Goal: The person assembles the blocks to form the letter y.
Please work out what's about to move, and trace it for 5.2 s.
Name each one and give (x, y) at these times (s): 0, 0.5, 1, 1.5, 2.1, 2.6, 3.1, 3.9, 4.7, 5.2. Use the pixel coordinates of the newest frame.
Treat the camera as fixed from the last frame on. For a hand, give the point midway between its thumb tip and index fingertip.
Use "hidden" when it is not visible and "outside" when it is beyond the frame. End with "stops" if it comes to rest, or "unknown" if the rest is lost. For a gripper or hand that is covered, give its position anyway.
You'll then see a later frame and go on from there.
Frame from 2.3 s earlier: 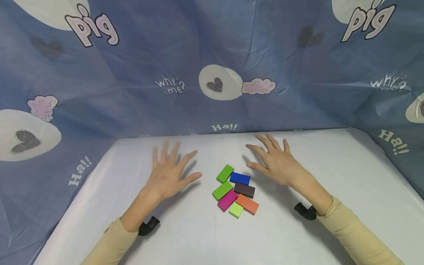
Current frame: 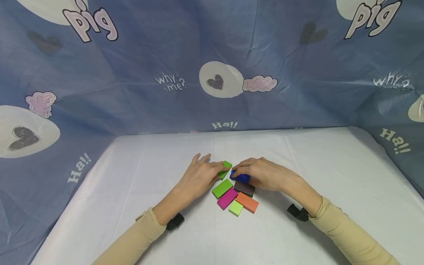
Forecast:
green rectangular block: (225, 169) (225, 169) (221, 167) (215, 168) (212, 166) (210, 163) (206, 158) (196, 154) (194, 155) (190, 158)
blue rectangular block: (240, 177) (244, 173) (244, 172) (244, 173) (243, 174) (238, 172) (232, 170) (213, 172) (207, 171) (203, 171)
left hand: (220, 173) (220, 172) (218, 170) (212, 170) (208, 167) (205, 165) (202, 159) (193, 156) (190, 156) (186, 159)
right hand: (239, 180) (241, 175) (240, 174) (240, 174) (238, 176) (233, 174) (226, 172) (208, 174) (201, 172) (197, 173)

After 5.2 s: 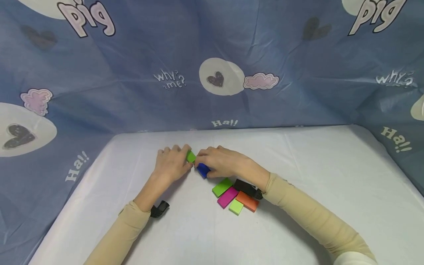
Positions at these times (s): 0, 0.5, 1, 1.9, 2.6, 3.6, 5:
left hand: (186, 158) (186, 158) (186, 159) (186, 157) (195, 167) stops
right hand: (197, 172) (197, 172) (198, 170) (199, 168) (203, 168) (213, 182) (234, 207)

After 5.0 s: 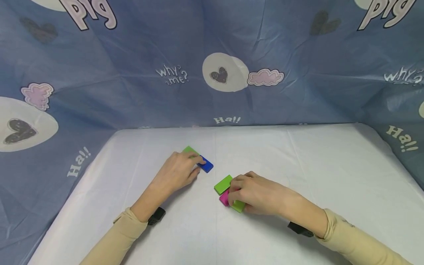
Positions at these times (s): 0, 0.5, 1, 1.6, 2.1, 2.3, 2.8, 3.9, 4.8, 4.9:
small lime square block: (238, 205) (238, 206) (238, 209) (237, 202) (230, 195) (227, 192) (219, 177) (214, 173) stops
right hand: (237, 205) (234, 205) (235, 208) (234, 204) (227, 198) (223, 194) (215, 179) (211, 175) stops

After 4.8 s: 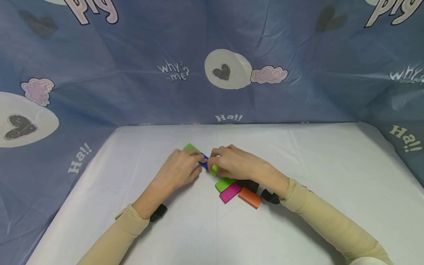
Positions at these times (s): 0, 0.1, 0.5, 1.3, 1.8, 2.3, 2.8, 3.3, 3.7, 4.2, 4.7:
green rectangular block: (225, 183) (225, 183) (225, 183) (225, 182) (230, 178) (232, 175) (235, 169) (238, 163) (238, 162) (236, 161) (230, 157)
right hand: (211, 171) (211, 172) (215, 180) (222, 183) (225, 179) (225, 176) (229, 171) (232, 168) (233, 167) (231, 166) (224, 162)

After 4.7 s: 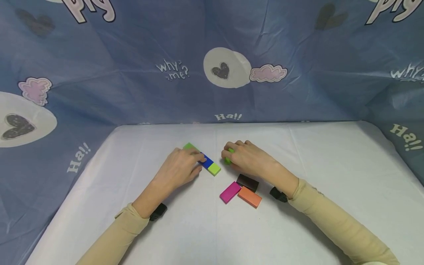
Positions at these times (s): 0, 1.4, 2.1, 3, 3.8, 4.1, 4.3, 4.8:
green rectangular block: (229, 157) (221, 157) stops
right hand: (223, 161) (217, 159) (216, 161) (217, 162) (228, 169) (235, 176) (240, 183) (243, 185)

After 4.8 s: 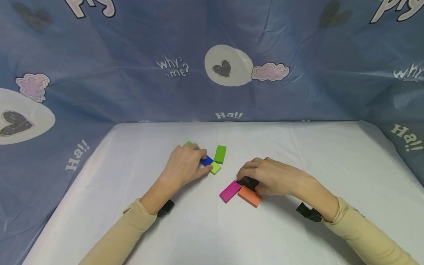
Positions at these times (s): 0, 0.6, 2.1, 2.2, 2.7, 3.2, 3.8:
dark brown rectangular block: (248, 183) (248, 183) (248, 169) (248, 169) (244, 166) (243, 165) (241, 163)
right hand: (244, 185) (245, 186) (243, 172) (243, 172) (239, 169) stops

